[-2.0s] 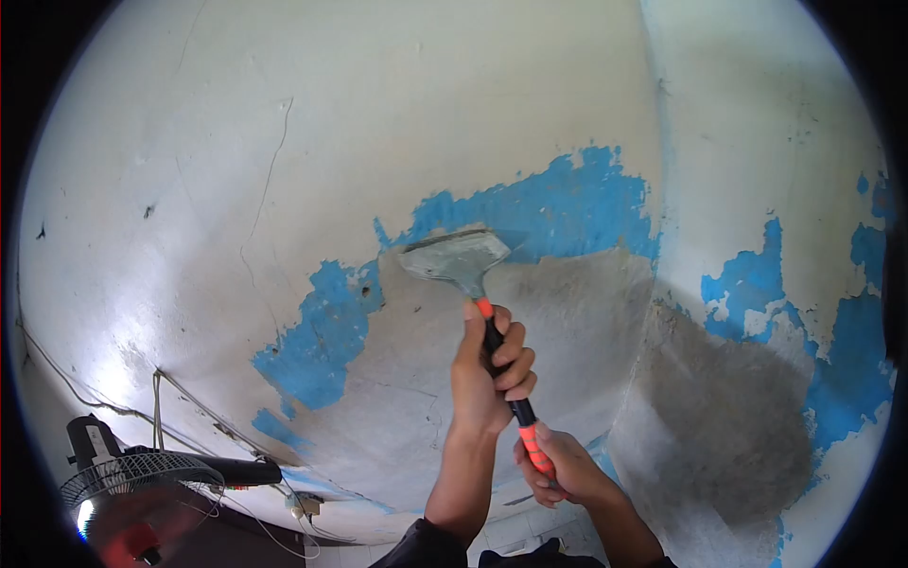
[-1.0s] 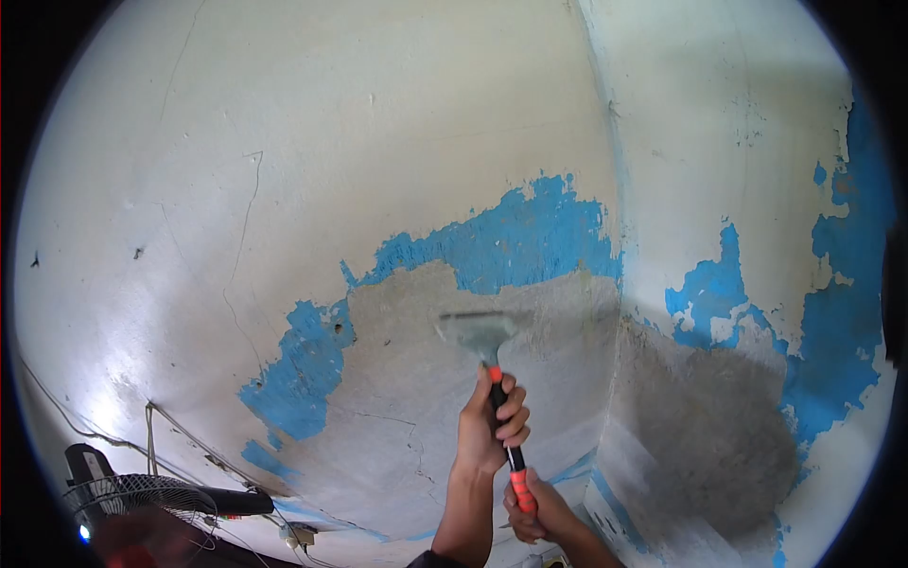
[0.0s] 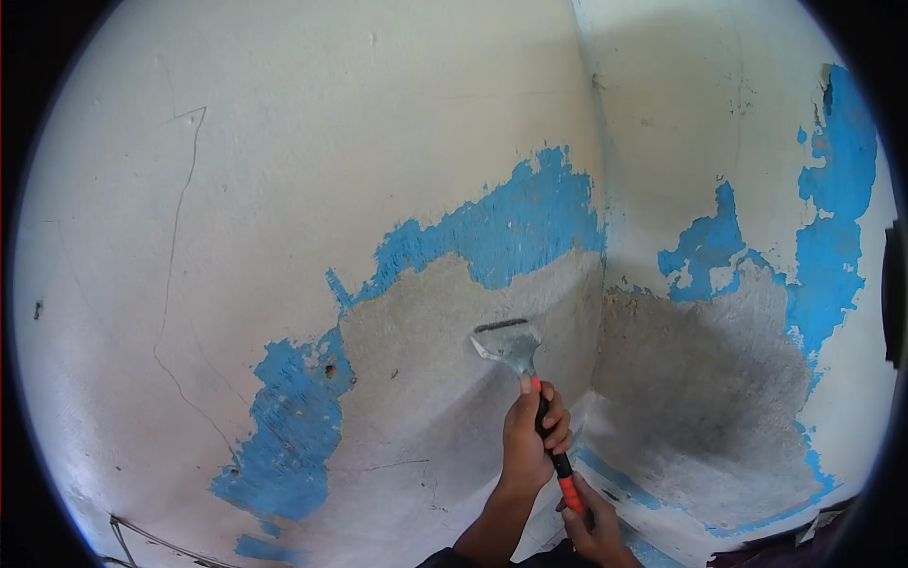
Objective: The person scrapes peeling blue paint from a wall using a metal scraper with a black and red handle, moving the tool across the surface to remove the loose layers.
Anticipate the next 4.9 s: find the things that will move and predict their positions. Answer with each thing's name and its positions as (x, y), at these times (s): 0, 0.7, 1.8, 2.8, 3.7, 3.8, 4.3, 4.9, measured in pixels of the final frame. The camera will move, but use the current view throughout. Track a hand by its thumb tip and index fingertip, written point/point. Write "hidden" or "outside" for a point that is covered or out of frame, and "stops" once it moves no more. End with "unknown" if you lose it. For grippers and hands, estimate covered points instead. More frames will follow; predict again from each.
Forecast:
metal scraper with black and red handle: (539, 398) (542, 381) (547, 351) (540, 372) (541, 335) (544, 354) (546, 373) (549, 364)
left hand: (520, 381)/(550, 397) (516, 373)/(547, 411) (518, 345)/(559, 384) (518, 362)/(562, 396) (522, 337)/(575, 364) (524, 352)/(574, 378) (525, 369)/(569, 392) (529, 364)/(575, 385)
right hand: (568, 509)/(574, 476) (572, 494)/(583, 464) (577, 479)/(591, 447) (587, 481)/(594, 449) (607, 455)/(606, 418) (606, 460)/(606, 426) (605, 462)/(606, 431) (620, 455)/(619, 426)

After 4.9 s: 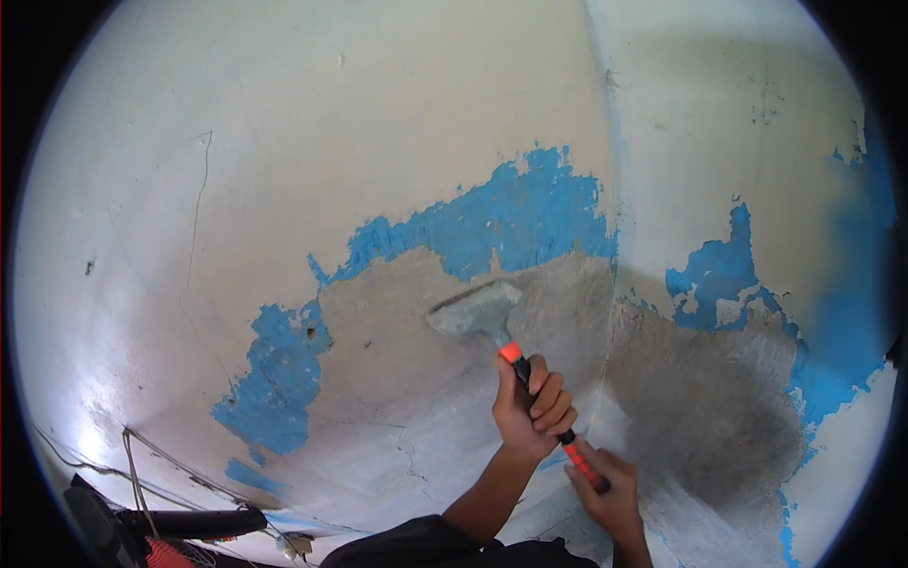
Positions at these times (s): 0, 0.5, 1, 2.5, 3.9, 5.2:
left hand: (495, 359)/(532, 391) (489, 347)/(530, 381) (494, 343)/(536, 376) (476, 350)/(518, 389) (475, 351)/(514, 392) (474, 347)/(522, 387)
right hand: (572, 471)/(579, 442) (567, 461)/(577, 432) (572, 461)/(585, 428) (552, 472)/(564, 439) (552, 484)/(566, 450) (559, 474)/(569, 441)

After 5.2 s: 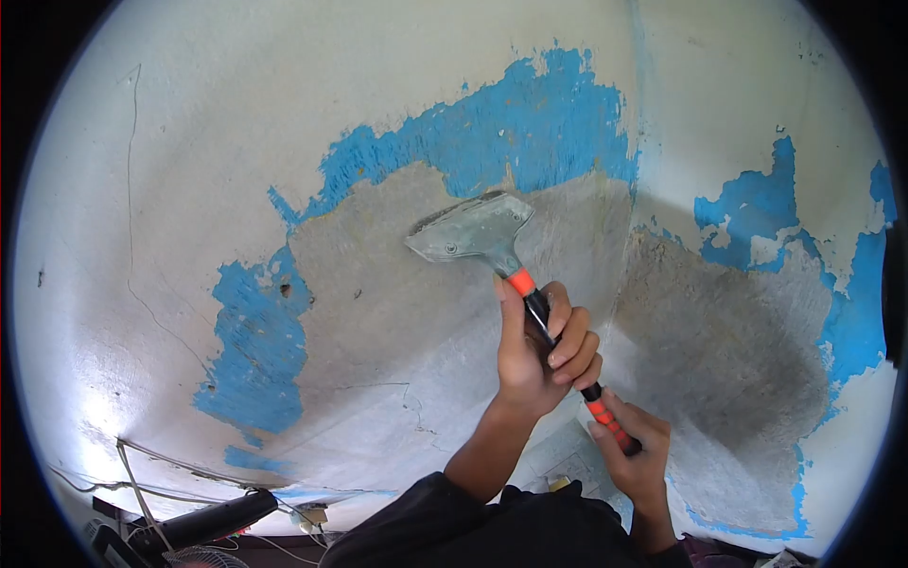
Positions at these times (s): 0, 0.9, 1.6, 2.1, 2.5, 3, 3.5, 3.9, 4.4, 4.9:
metal scraper with black and red handle: (532, 297) (552, 300) (540, 307) (534, 292) (539, 287) (544, 302) (532, 286) (542, 284) (543, 301) (549, 277)
left hand: (491, 287)/(554, 334) (514, 281)/(574, 328) (497, 292)/(559, 341) (490, 276)/(556, 327) (489, 270)/(563, 319) (500, 283)/(565, 333) (487, 275)/(557, 326) (500, 268)/(567, 316) (503, 286)/(567, 331) (504, 262)/(570, 311)
right hand: (591, 430)/(602, 392) (601, 424)/(613, 390) (596, 427)/(606, 393) (600, 418)/(613, 380) (611, 409)/(623, 372) (604, 422)/(616, 385) (602, 423)/(615, 381) (612, 418)/(625, 375) (607, 421)/(619, 382) (608, 413)/(622, 372)

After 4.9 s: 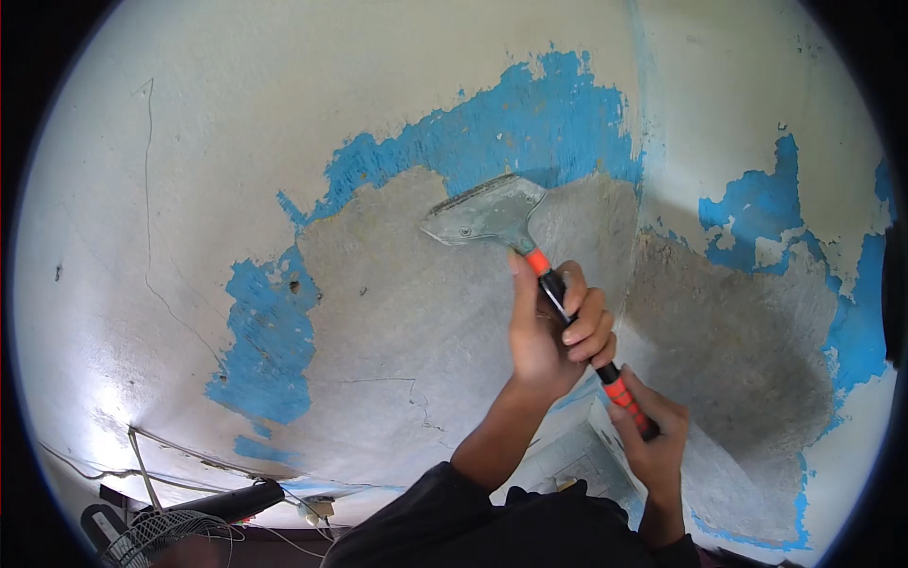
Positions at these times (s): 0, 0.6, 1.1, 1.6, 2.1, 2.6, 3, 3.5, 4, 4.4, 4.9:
metal scraper with black and red handle: (548, 277) (551, 295) (542, 292) (552, 275) (551, 287) (559, 276) (543, 282) (528, 293) (533, 288) (525, 300) (520, 289)
left hand: (502, 262)/(566, 311) (511, 275)/(570, 322) (499, 277)/(560, 325) (504, 256)/(569, 305) (504, 269)/(569, 317) (508, 263)/(578, 305) (495, 268)/(559, 316) (480, 281)/(542, 332) (481, 278)/(544, 328) (476, 276)/(539, 329) (461, 274)/(529, 327)
right hand: (606, 413)/(621, 373) (603, 418)/(617, 380) (596, 425)/(611, 384) (608, 412)/(624, 373) (610, 416)/(622, 377) (619, 409)/(632, 371) (607, 415)/(622, 374) (595, 426)/(611, 385) (603, 427)/(618, 387) (587, 436)/(603, 396) (587, 429)/(603, 387)

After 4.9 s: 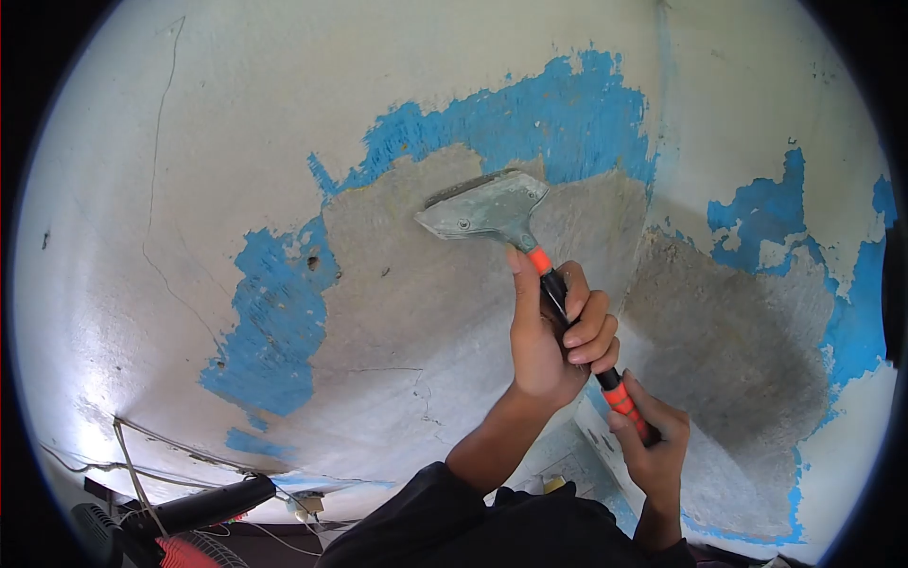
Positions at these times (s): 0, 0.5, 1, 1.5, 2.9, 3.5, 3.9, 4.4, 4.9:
metal scraper with black and red handle: (549, 275) (531, 299) (514, 285) (503, 281) (510, 292) (523, 270) (522, 287) (535, 270) (532, 288)
left hand: (494, 257)/(563, 312) (485, 276)/(545, 334) (471, 271)/(521, 322) (470, 260)/(510, 311) (485, 276)/(519, 326) (495, 251)/(537, 302) (496, 262)/(537, 311) (500, 250)/(550, 296) (503, 271)/(550, 316)
right hand: (606, 418)/(622, 376) (586, 444)/(598, 401) (563, 481)/(566, 420) (525, 472)/(539, 415) (522, 466)/(530, 411) (538, 451)/(546, 396) (544, 457)/(548, 404) (577, 441)/(582, 383) (581, 441)/(585, 386)

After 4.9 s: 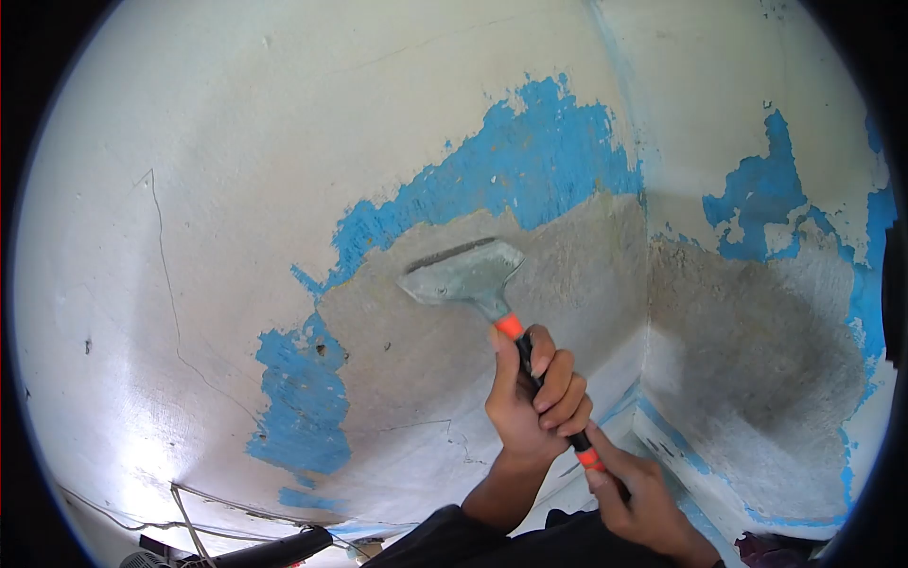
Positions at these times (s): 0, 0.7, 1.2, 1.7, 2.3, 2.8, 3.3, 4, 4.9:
metal scraper with black and red handle: (519, 341) (512, 335) (500, 320) (504, 340) (511, 339) (526, 355) (535, 320) (547, 325) (551, 303)
left hand: (485, 332)/(534, 368) (474, 325)/(526, 359) (462, 315)/(519, 348) (465, 327)/(518, 361) (473, 334)/(529, 366) (492, 346)/(543, 376) (494, 312)/(554, 345) (508, 311)/(564, 347) (512, 294)/(571, 330)
right hand: (592, 476)/(591, 422) (579, 466)/(580, 413) (584, 464)/(583, 410) (582, 473)/(581, 422) (590, 466)/(587, 414) (589, 470)/(591, 423) (594, 454)/(598, 402) (598, 459)/(602, 409) (611, 444)/(615, 393)

